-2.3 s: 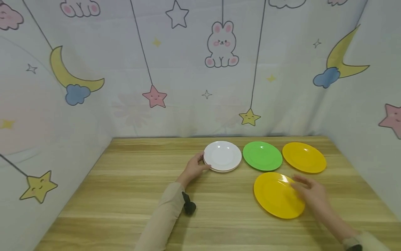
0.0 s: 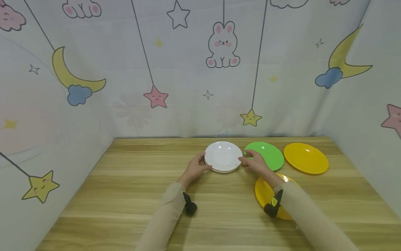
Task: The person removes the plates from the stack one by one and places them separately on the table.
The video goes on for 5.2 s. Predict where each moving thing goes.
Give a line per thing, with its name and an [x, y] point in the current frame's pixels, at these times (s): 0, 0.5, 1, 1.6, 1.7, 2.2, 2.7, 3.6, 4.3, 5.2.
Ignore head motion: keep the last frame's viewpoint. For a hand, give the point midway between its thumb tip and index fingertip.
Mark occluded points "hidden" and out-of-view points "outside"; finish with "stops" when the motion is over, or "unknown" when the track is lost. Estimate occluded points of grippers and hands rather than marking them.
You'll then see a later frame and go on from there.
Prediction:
white plate: [224, 156] [224, 156] [224, 156] [223, 156] [223, 156] [222, 156] [221, 156] [218, 156] [214, 155] [197, 152]

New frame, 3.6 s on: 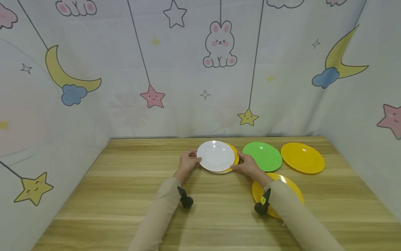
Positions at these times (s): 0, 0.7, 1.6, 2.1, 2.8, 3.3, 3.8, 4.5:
white plate: [216, 156] [211, 156] [194, 153] [184, 153] [178, 157] [179, 159] stops
left hand: [197, 154] [192, 154] [176, 153] [165, 154] [159, 157] [161, 160] [161, 163] [157, 157]

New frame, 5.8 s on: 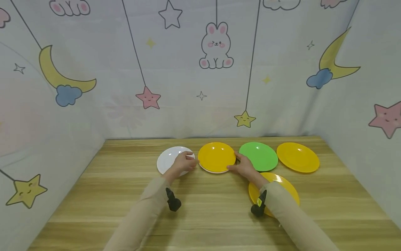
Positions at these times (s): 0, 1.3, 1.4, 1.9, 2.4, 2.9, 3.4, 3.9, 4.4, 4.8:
yellow plate: [217, 157] [217, 157] [217, 157] [218, 158] [217, 158] [216, 157] [217, 156] [215, 155] [212, 152] [203, 152]
left hand: [193, 157] [199, 158] [200, 158] [202, 159] [201, 160] [200, 156] [199, 154] [198, 151] [194, 149] [185, 149]

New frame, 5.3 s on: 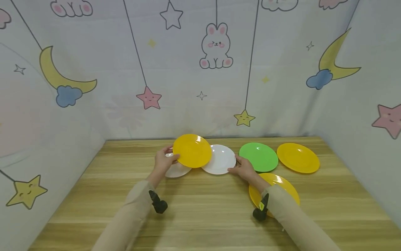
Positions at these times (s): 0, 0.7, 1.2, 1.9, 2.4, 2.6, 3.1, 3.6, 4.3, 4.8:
yellow plate: [192, 151] [170, 150] [154, 151] [139, 155] [134, 158] [134, 160] [137, 162] stops
left hand: [174, 150] [151, 150] [135, 153] [120, 157] [116, 162] [115, 164] [119, 166] [121, 167] stops

